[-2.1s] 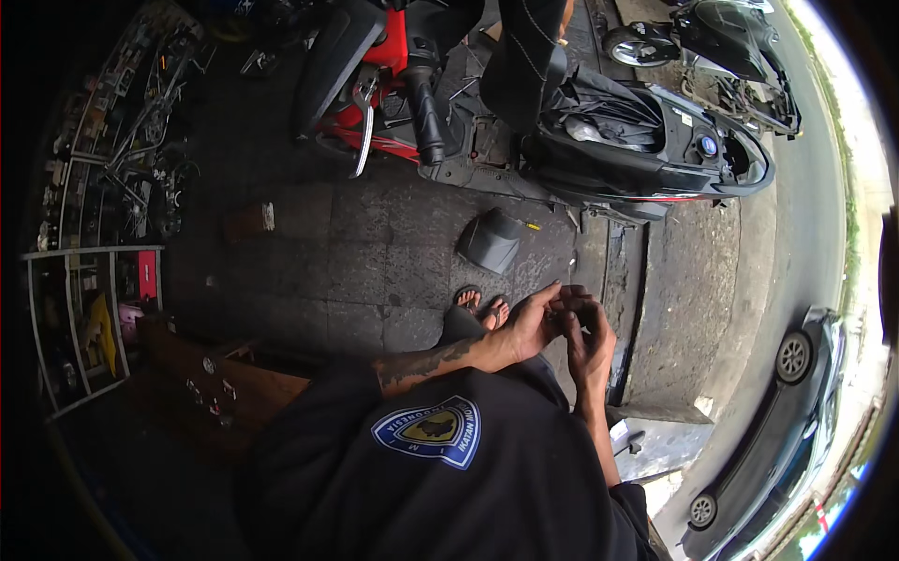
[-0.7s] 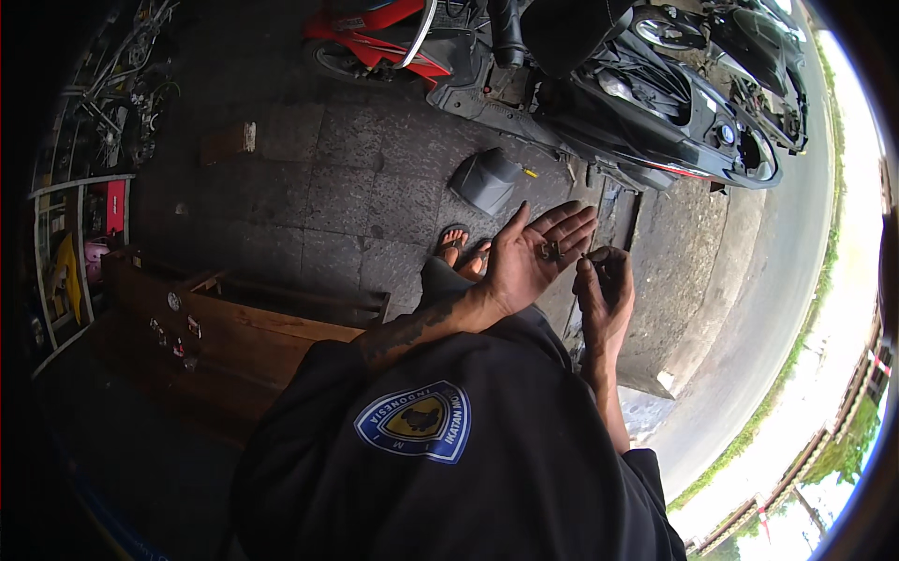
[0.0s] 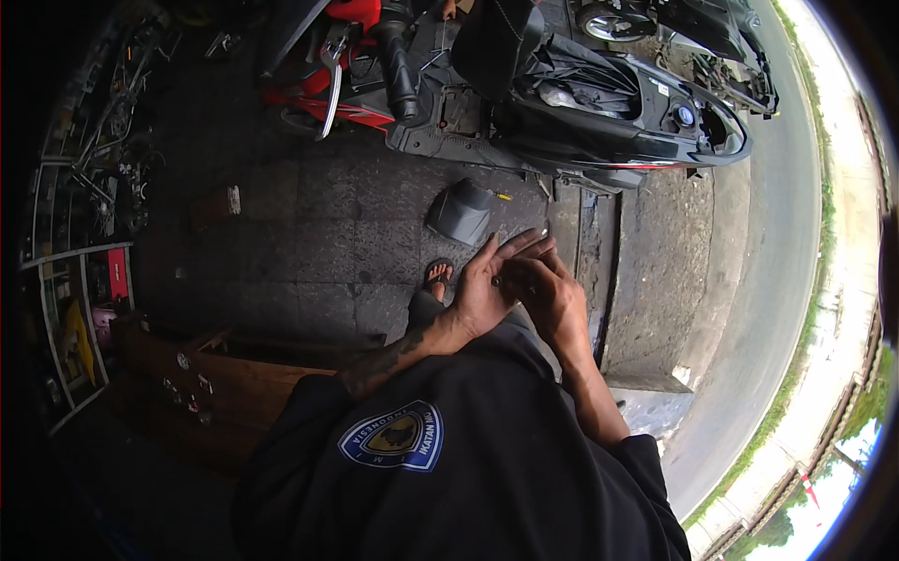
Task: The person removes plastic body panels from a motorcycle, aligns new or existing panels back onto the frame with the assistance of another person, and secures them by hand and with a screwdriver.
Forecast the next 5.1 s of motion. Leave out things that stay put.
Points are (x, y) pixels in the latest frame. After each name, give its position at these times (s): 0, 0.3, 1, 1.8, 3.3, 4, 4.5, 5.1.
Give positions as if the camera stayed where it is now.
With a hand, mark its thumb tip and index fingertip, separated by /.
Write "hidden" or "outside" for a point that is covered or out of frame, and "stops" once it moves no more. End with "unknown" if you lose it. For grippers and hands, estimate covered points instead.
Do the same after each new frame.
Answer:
handful of small screws: (503, 282) (522, 272) hidden hidden hidden hidden hidden hidden
left hand: (496, 234)/(543, 234) (517, 232)/(548, 238) (563, 221)/(559, 246) (642, 175)/(636, 190) (707, 152)/(702, 151) (705, 151)/(703, 152) (704, 150)/(700, 150) (686, 136)/(678, 132)
right hand: (520, 280)/(521, 261) (527, 277)/(532, 262) (611, 260)/(611, 260) (675, 297)/(666, 297) (733, 185)/(734, 181) (715, 154)/(714, 152) (710, 157)/(709, 152) (722, 183)/(718, 182)

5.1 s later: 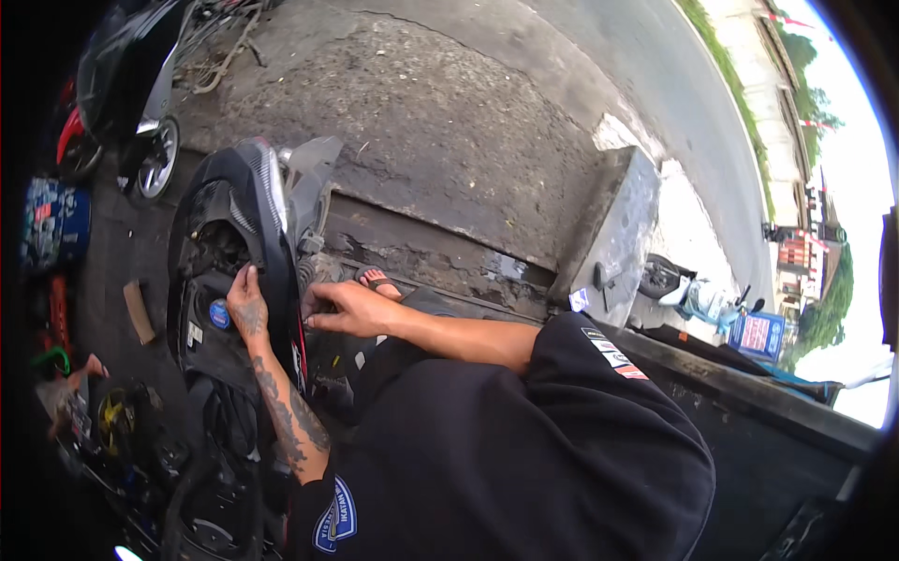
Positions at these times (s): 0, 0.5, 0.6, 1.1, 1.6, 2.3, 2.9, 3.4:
left hand: (252, 265)/(251, 263) (237, 257)/(240, 256) (235, 256)/(239, 254) (242, 260)/(248, 259) (247, 262)/(252, 264) (323, 306)/(346, 311) (342, 313)/(361, 317) (377, 354)/(361, 376)
right hand: (314, 324)/(313, 313) (358, 316)/(349, 304) (353, 319)/(345, 309) (359, 308)/(354, 297) (361, 299)/(356, 287) (359, 321)/(357, 312) (364, 351)/(357, 338) (501, 362)/(503, 359)

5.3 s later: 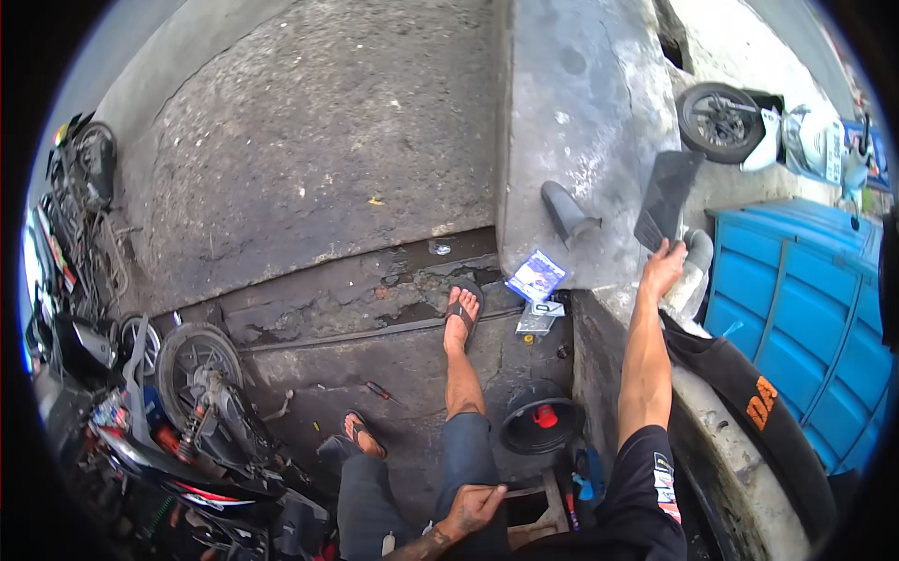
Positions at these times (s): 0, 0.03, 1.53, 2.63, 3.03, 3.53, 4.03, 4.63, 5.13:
flat black treaded floorboard cover: (666, 201) (665, 195) (318, 533) (343, 517) (335, 509) (334, 504) (334, 451) (398, 458) (324, 450)
small metal wrench: hidden hidden hidden hidden hidden (281, 521) (342, 485) (384, 409) (365, 458)
left hand: (505, 489)/(492, 504) (507, 485)/(493, 502) (362, 545)/(364, 540) (292, 502)/(292, 500) (270, 487)/(272, 486) (273, 495)/(270, 493) (347, 469)/(347, 465) (384, 397)/(385, 395) (333, 443)/(342, 441)
right hand: (658, 234)/(672, 240) (665, 235)/(676, 239) (314, 519)/(312, 506) (356, 498)/(356, 488) (347, 493)/(345, 490) (345, 490)/(343, 487) (359, 470)/(353, 459) (435, 482)/(443, 472) (362, 471)/(363, 465)

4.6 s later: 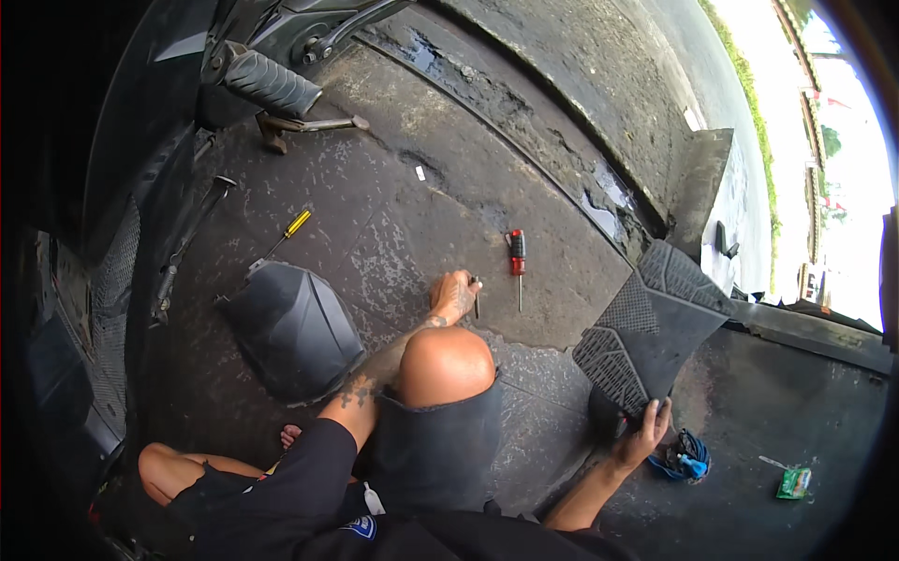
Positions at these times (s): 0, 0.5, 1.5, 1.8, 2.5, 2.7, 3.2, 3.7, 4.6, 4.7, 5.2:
flat black treaded floorboard cover: (653, 330) (555, 208) (62, 277) (76, 257) (74, 265) (74, 263) (77, 291) (436, 244) (473, 250) (394, 263) (61, 276)
small metal wrench: (476, 299) (517, 304) stops
left hand: (479, 285)/(469, 285) (361, 275)/(364, 293) (110, 460)/(117, 443) (109, 464)/(116, 444) (110, 465)/(119, 445) (113, 459)/(124, 443) (107, 472)/(117, 454) (107, 477)/(119, 459) (107, 473)/(119, 455) (106, 469)/(118, 452) (112, 459)/(124, 445)
right hand: (655, 405)/(661, 390) (619, 323)/(621, 309) (70, 242)/(85, 196) (85, 222)/(103, 180) (84, 231)/(101, 186) (84, 231)/(104, 185) (70, 254)/(91, 179) (535, 340)/(533, 307) (557, 339)/(550, 310) (477, 358)/(473, 309) (70, 244)/(85, 197)

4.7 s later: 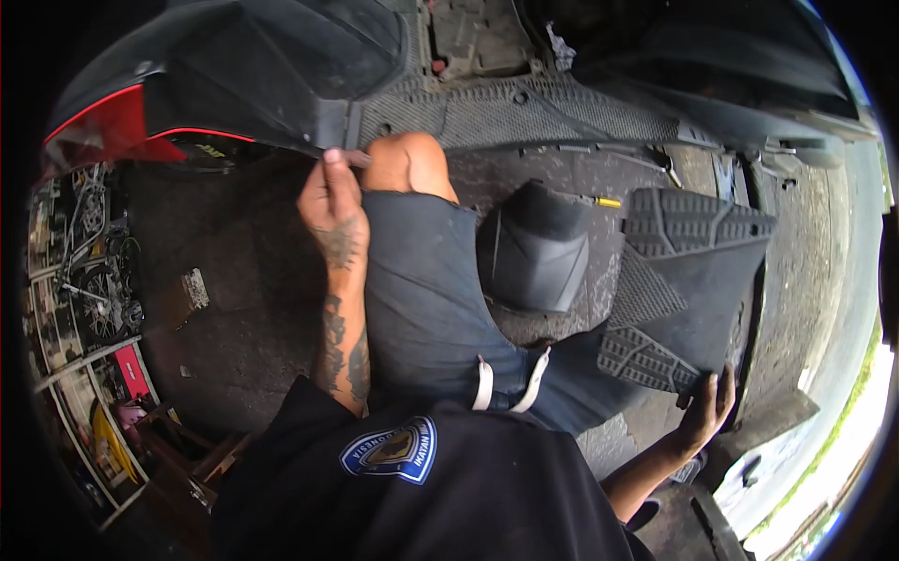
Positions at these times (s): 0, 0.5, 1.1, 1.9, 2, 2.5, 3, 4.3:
flat black treaded floorboard cover: (683, 292) (488, 20) (487, 20) (701, 333) (670, 342) hidden hidden (628, 351)
curved black plastic body panel: (535, 250) (535, 250) (535, 250) (535, 250) (535, 250) (549, 259) (673, 286) outside
right hand: (714, 367)/(717, 347) (547, 28)/(573, 24) (550, 28)/(576, 27) (701, 386)/(704, 381) (671, 385)/(672, 381) (627, 394)/(640, 394) (710, 295)/(765, 249) (577, 57)/(593, 58)

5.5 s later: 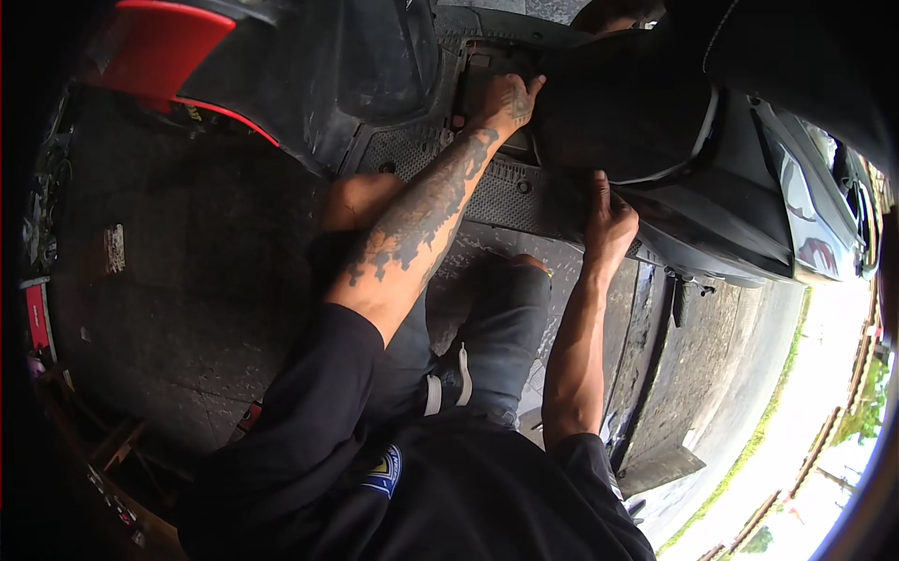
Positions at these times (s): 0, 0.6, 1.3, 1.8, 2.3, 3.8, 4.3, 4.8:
curved black plastic body panel: (618, 112) (614, 105) (614, 105) (614, 105) (630, 110) (643, 111) (639, 113) (603, 89)
left hand: (541, 86)/(515, 102) (563, 243)/(545, 225) (560, 374)/(556, 305) (591, 110)/(574, 96) (548, 77)/(519, 78) (537, 94)/(542, 70) (556, 110)/(538, 83) (490, 88)/(492, 86)
right hand: (600, 170)/(598, 198) (559, 246)/(524, 217) (526, 299)/(499, 308) (550, 313)/(529, 332) (693, 198)/(698, 173) (716, 233)/(722, 210) (723, 284)/(706, 257) (676, 298)/(680, 241)

